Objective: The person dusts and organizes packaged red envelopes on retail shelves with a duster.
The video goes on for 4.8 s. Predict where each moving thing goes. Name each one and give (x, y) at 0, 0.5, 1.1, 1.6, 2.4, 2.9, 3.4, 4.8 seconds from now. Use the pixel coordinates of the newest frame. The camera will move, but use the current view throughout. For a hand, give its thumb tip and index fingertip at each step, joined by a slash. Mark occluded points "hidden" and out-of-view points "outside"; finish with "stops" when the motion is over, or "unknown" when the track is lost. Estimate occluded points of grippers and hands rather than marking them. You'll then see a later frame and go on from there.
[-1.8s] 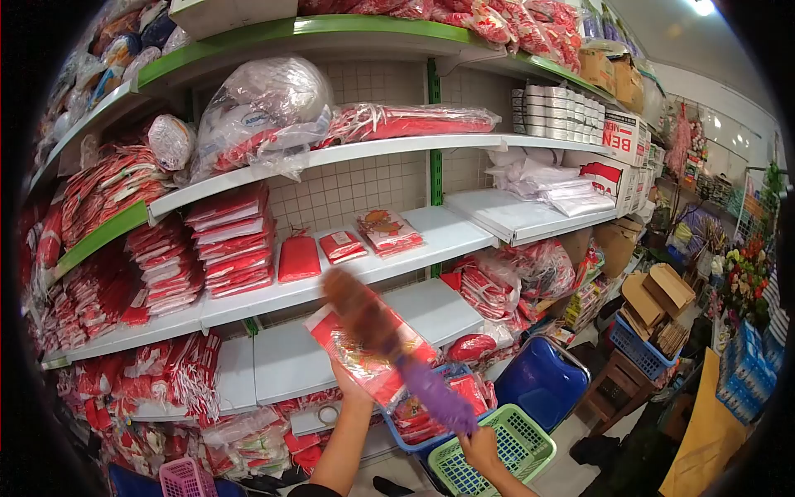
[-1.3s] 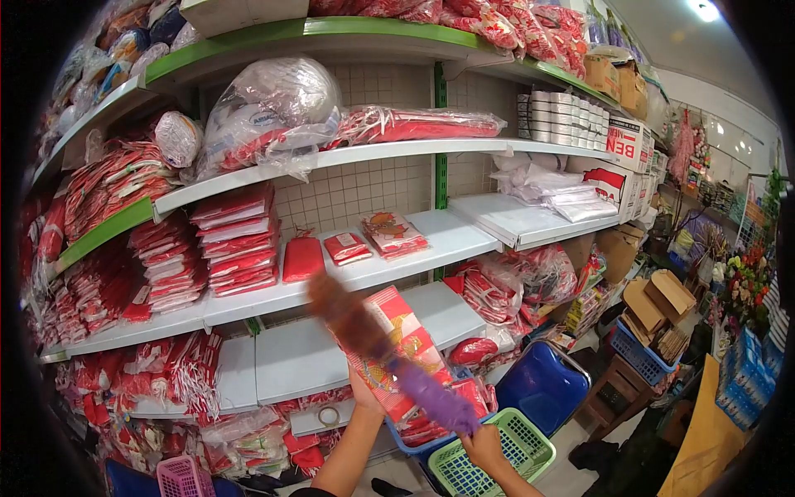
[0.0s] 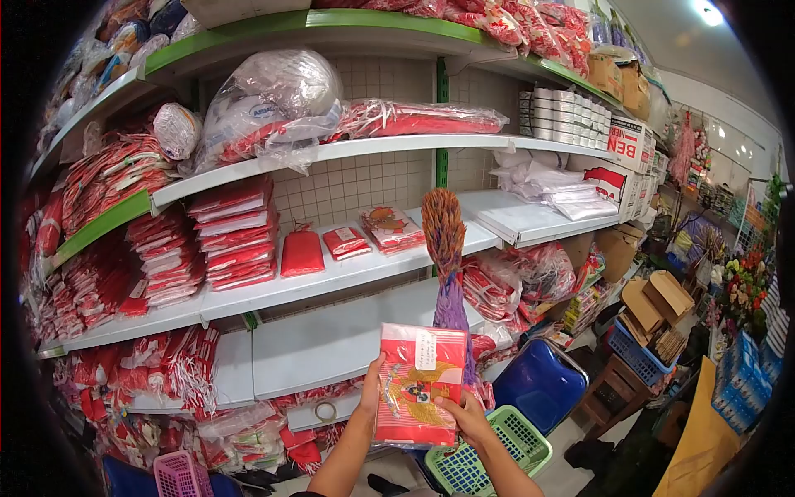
purple and brown feather duster: (450, 298) (368, 321) (415, 339) (422, 374) (389, 363) (412, 309) (455, 215) (455, 226)
red packet with gold emblem: (420, 385) (421, 365) (402, 379) (404, 353) (407, 353) (390, 337) (386, 286) (388, 221)
left hand: (380, 353)/(404, 350) (383, 364)/(411, 359) (369, 349)/(396, 344) (360, 329)/(383, 315) (359, 341)/(387, 330) (358, 305)/(379, 297) (354, 255)/(377, 248) (394, 242)/(381, 227)
right hand: (441, 398)/(436, 393) (404, 413)/(415, 399) (458, 414)/(464, 417) (470, 440)/(475, 436) (460, 419)/(469, 419) (460, 371)/(466, 376) (464, 247)/(473, 234) (397, 227)/(398, 223)

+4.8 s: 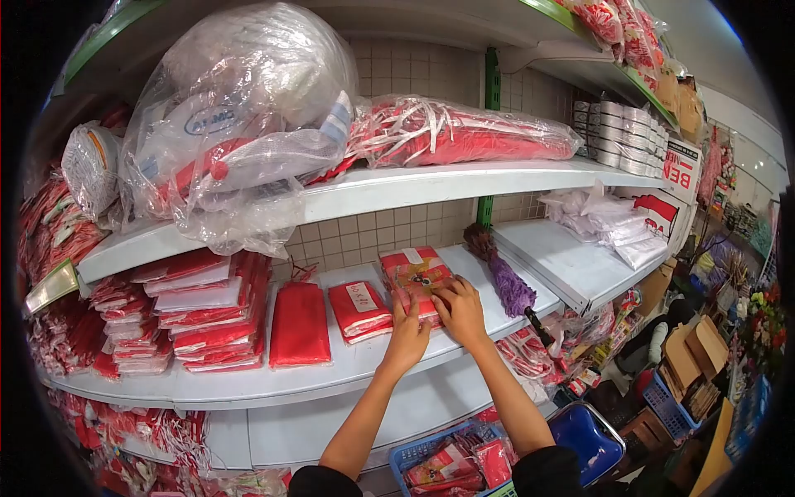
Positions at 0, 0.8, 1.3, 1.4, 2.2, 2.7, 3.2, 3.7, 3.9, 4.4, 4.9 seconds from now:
purple and brown feather duster: (507, 283) (507, 283) (507, 283) (507, 283) (507, 283) (507, 283) (507, 283) (507, 283) (507, 283) (491, 279) (309, 395)
red packet with gold emblem: hidden (464, 465) (453, 472) (451, 467) (446, 461) outside outside outside (385, 428) (395, 391) (264, 470)
left hand: (432, 320)/(413, 294) (475, 415)/(484, 402) (450, 478)/(448, 465) (448, 474)/(445, 461) (440, 457)/(438, 448) outside/(353, 486) outside (272, 449)/(317, 433) (319, 390)/(370, 374) (334, 369)/(374, 353) (208, 456)/(234, 435)
right hand: (437, 299)/(438, 290) (488, 412)/(491, 403) (465, 484)/(469, 470) (462, 480)/(467, 467) (455, 461)/(469, 446) (404, 484)/(406, 469) outside (376, 435)/(384, 401) (467, 329)/(474, 310) (505, 322)/(517, 305) (377, 489)/(385, 461)

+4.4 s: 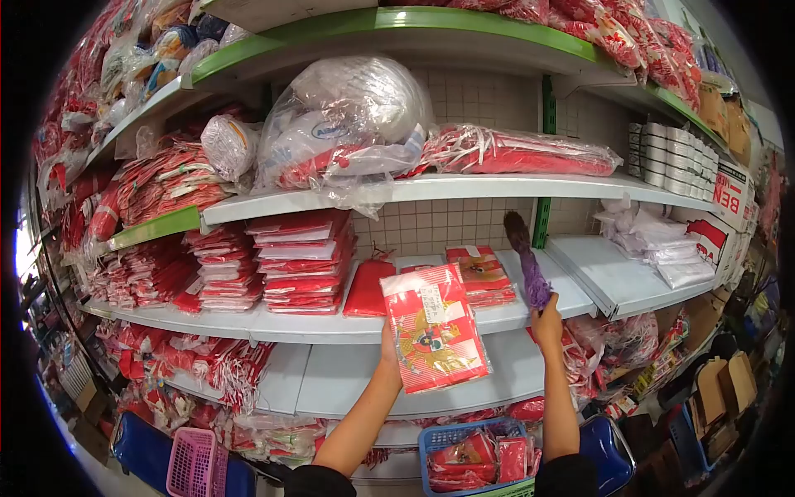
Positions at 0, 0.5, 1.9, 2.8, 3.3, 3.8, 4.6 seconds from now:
purple and brown feather duster: (532, 273) (369, 328) (246, 406) (197, 436) (215, 431) (239, 449) (253, 410)
red packet with gold emblem: (434, 328) (319, 372) (188, 415) (221, 422) (221, 420) (214, 410) (240, 428)
left hand: (394, 309)/(425, 304) (277, 355)/(305, 342) (156, 413)/(166, 394) (177, 435)/(188, 420) (176, 421)/(197, 417) (170, 417)/(180, 397) (197, 423)/(216, 407)
right hand: (537, 309)/(549, 296) (399, 406)/(412, 389) (302, 470)/(304, 452) (274, 479)/(267, 456) (282, 481)/(284, 462) (305, 489)/(300, 471) (311, 468)/(312, 451)

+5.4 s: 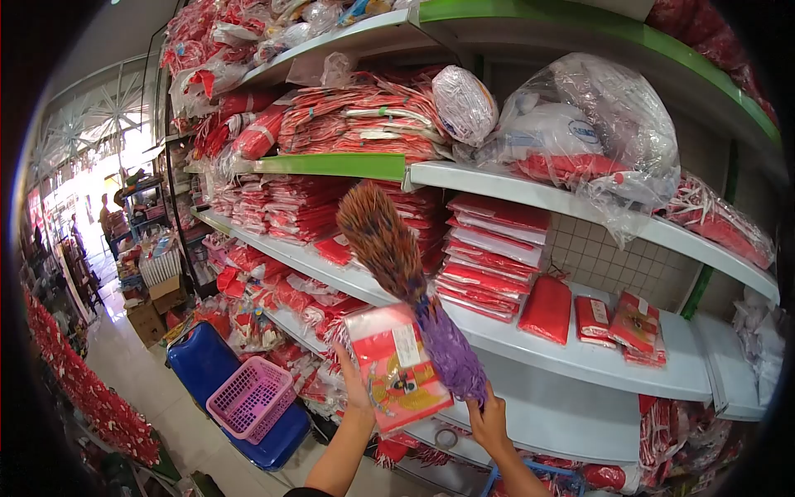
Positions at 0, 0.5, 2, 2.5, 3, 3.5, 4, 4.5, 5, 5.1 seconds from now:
purple and brown feather duster: (431, 317) (412, 291) (560, 368) (512, 407) (579, 382) (658, 332) (675, 336) (678, 344) stops
red packet with gold emblem: (397, 367) (401, 380) (507, 353) (568, 365) (557, 382) (507, 363) (503, 362) (532, 361) (614, 315) (634, 308)
left hand: (338, 340)/(380, 327) (368, 355)/(387, 352) (473, 325)/(507, 320) (526, 347)/(558, 354) (545, 347)/(575, 349) (474, 332)/(507, 329) (482, 327)/(516, 327) (491, 323)/(516, 314) (573, 320)/(583, 303) (601, 322)/(606, 308)
right hand: (466, 399)/(476, 382) (429, 383)/(429, 374) (533, 447)/(534, 444) (543, 473)/(555, 464) (558, 462)/(568, 457) (643, 397)/(657, 384) (666, 354)/(685, 339) (547, 375)/(554, 336) (641, 318)/(643, 295) (662, 304)/(660, 290)

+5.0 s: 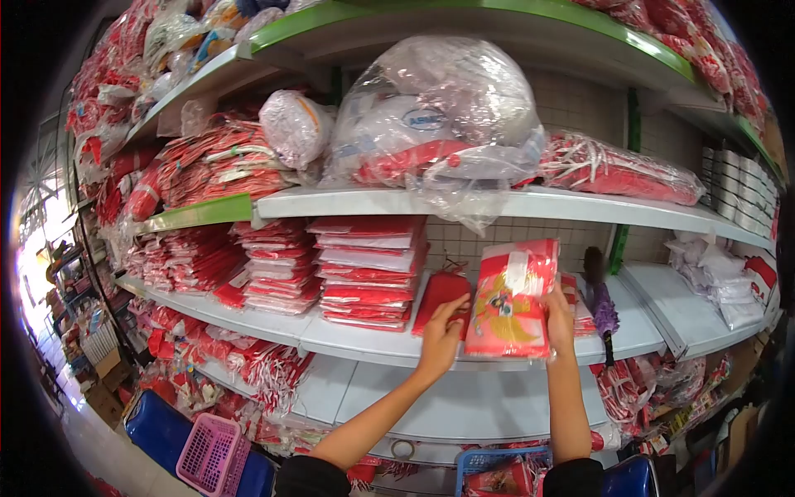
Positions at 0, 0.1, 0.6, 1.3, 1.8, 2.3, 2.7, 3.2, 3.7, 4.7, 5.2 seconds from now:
red packet with gold emblem: (512, 299) (535, 286) (566, 279) (555, 295) (555, 293) (556, 294) stops
red packet with gold emblem: hidden hidden hidden hidden hidden hidden hidden (507, 489) (507, 489) (509, 493) (524, 480)
left hand: (459, 317)/(467, 297) (495, 311)/(498, 295) (530, 298)/(529, 308) (532, 311)/(531, 288) (548, 324)/(548, 292) (551, 328)/(560, 302) (551, 331)/(552, 311) (554, 346)/(558, 326) (547, 466)/(559, 453) (509, 485)/(514, 477) (509, 476)/(514, 459)
right hand: (541, 297)/(539, 272) (565, 275)/(561, 261) (586, 268)/(585, 260) (557, 303)/(571, 286) (570, 300)/(582, 285) (572, 298)/(584, 282) (572, 297)/(581, 281) (570, 332)/(573, 317) (557, 465)/(566, 456) outside (523, 492)/(536, 482)

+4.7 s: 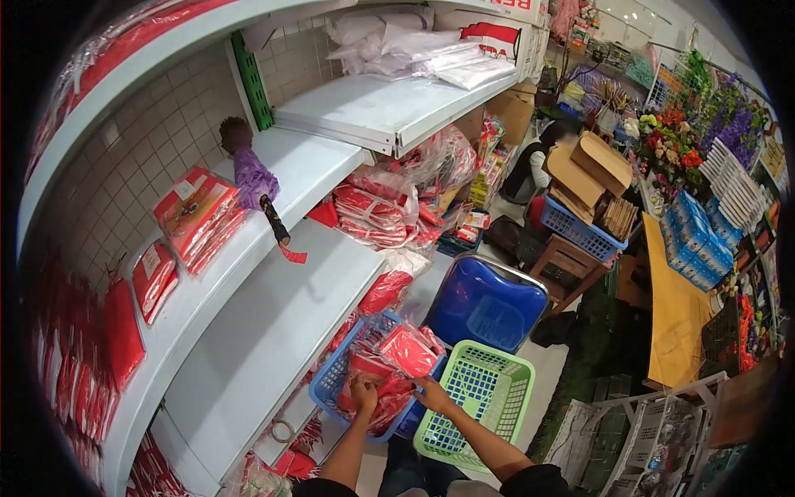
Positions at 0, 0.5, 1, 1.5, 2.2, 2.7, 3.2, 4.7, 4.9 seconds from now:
purple and brown feather duster: (255, 181) (255, 181) (255, 181) (255, 181) (246, 174) (278, 162) (296, 406) (431, 359) (388, 363)
red packet with gold emblem: (379, 388) (379, 362) (371, 366) (375, 373) (238, 358) (227, 365) (290, 371) (363, 429) (391, 432)
left hand: (369, 383)/(365, 373) (363, 371)/(348, 356) (361, 363)/(354, 353) (332, 342)/(357, 335) (176, 348)/(195, 331) (173, 359)/(191, 341) (232, 377)/(257, 354) (287, 425)/(334, 402) (313, 429)/(367, 403)
right hand: (413, 394)/(409, 380) (387, 379)/(386, 361) (382, 373)/(388, 351) (395, 342)/(402, 309) (265, 211)/(276, 189) (293, 232)/(309, 224) (417, 447)/(427, 440) (479, 463)/(481, 456) (480, 456)/(487, 450)

